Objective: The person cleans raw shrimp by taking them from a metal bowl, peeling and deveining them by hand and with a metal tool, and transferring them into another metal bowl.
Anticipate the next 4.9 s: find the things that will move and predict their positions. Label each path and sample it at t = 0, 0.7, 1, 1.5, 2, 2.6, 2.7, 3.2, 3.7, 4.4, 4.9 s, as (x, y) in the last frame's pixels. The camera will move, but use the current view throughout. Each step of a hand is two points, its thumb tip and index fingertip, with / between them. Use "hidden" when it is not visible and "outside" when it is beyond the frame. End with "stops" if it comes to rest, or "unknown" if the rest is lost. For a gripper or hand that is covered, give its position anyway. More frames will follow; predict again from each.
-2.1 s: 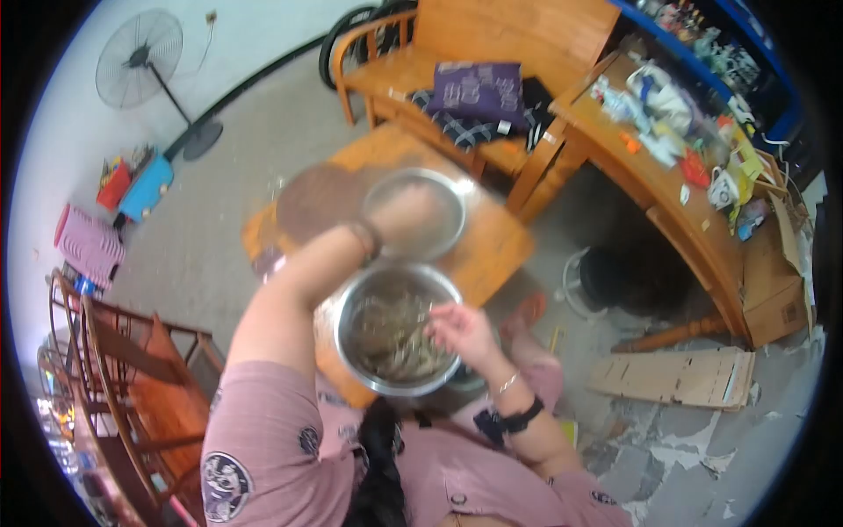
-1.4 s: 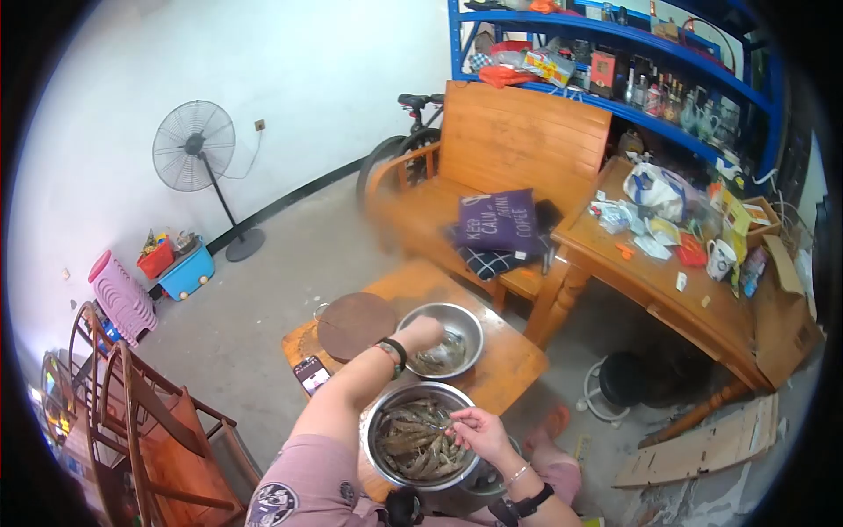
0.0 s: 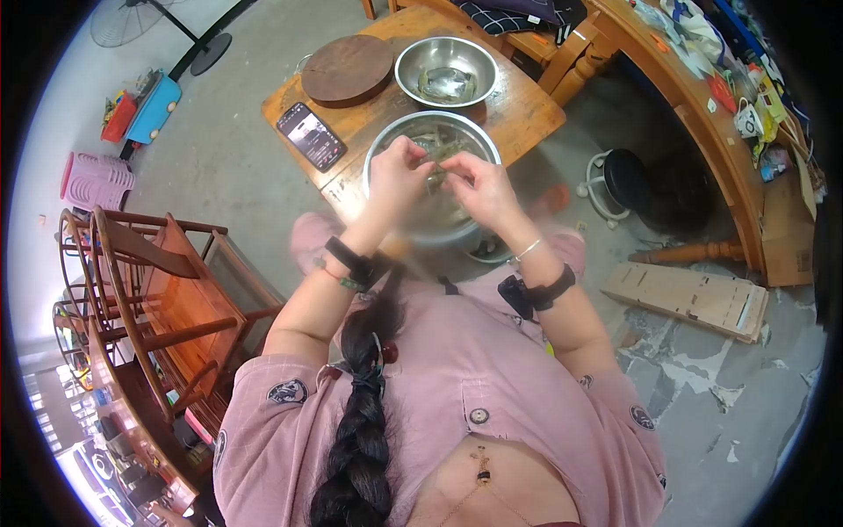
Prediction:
slim metal deveining tool: hidden hidden hidden hidden hidden hidden hidden (477, 206) (489, 201) (472, 174) (462, 158)
left hand: (429, 160)/(418, 152) (429, 160)/(421, 154) (436, 165)/(426, 159) (441, 153)/(429, 153) (442, 164)/(430, 162) (441, 170)/(430, 168) (441, 172)/(430, 169) (431, 170)/(424, 166) (419, 164)/(411, 158) (428, 82)/(430, 80) (429, 81)/(429, 82)
right hand: (453, 173)/(447, 164) (456, 174)/(450, 163) (456, 171)/(451, 162) (456, 165)/(448, 153) (457, 164)/(450, 153) (453, 170)/(445, 160) (452, 170)/(443, 161) (451, 168)/(445, 160) (465, 155)/(457, 148) (472, 159)/(464, 153) (474, 157)/(465, 150)

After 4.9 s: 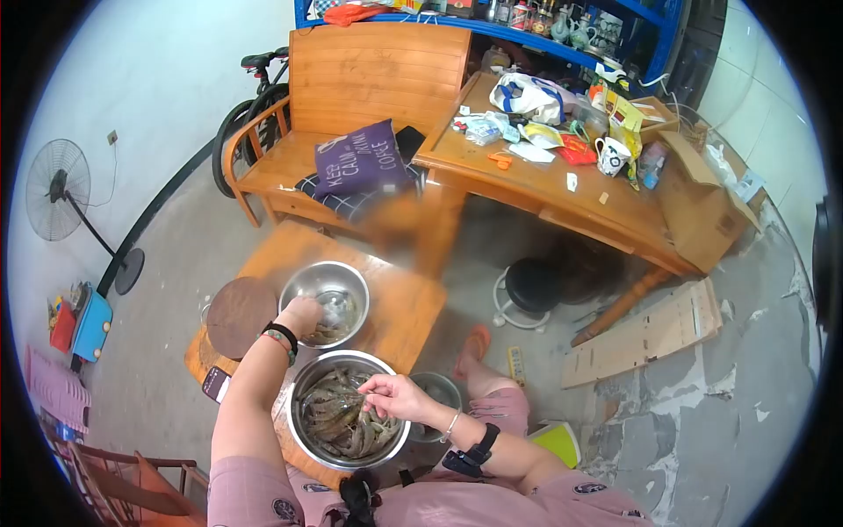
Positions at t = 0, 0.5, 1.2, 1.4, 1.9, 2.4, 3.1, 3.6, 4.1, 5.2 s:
slim metal deveining tool: (360, 399) (361, 403) (364, 407) (369, 396) (366, 403) (380, 416) (400, 433) (401, 435) (410, 423) hidden
raw grey-brown shrimp: hidden hidden hidden hidden hidden (309, 369) (336, 412) (345, 405) (353, 397) (354, 402)
left hand: (312, 317)/(313, 316) (316, 315)/(320, 309) (314, 328)/(318, 319) (313, 320)/(317, 317) (309, 307)/(317, 291) (326, 375)/(325, 367) (338, 413)/(333, 401) (338, 406)/(338, 396) stops
right hand: (369, 394)/(360, 390) (378, 400)/(367, 397) (381, 406)/(372, 401) (384, 394)/(374, 390) (380, 401)/(371, 396) (370, 403)/(362, 395) (367, 396)/(362, 387) (371, 386)/(366, 379) (383, 378)/(376, 370) (376, 387)/(372, 383)

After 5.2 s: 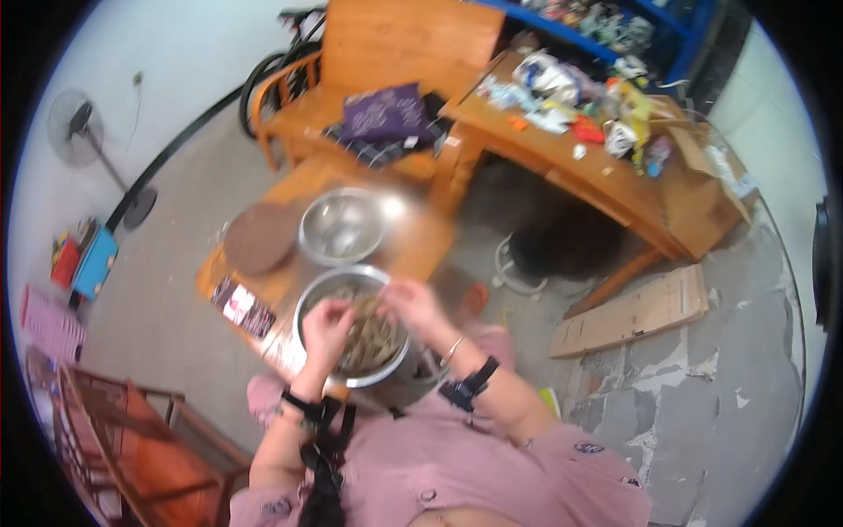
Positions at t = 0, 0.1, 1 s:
right hand: (388, 292)/(385, 288) (385, 292)/(382, 288) (368, 319)/(361, 311)

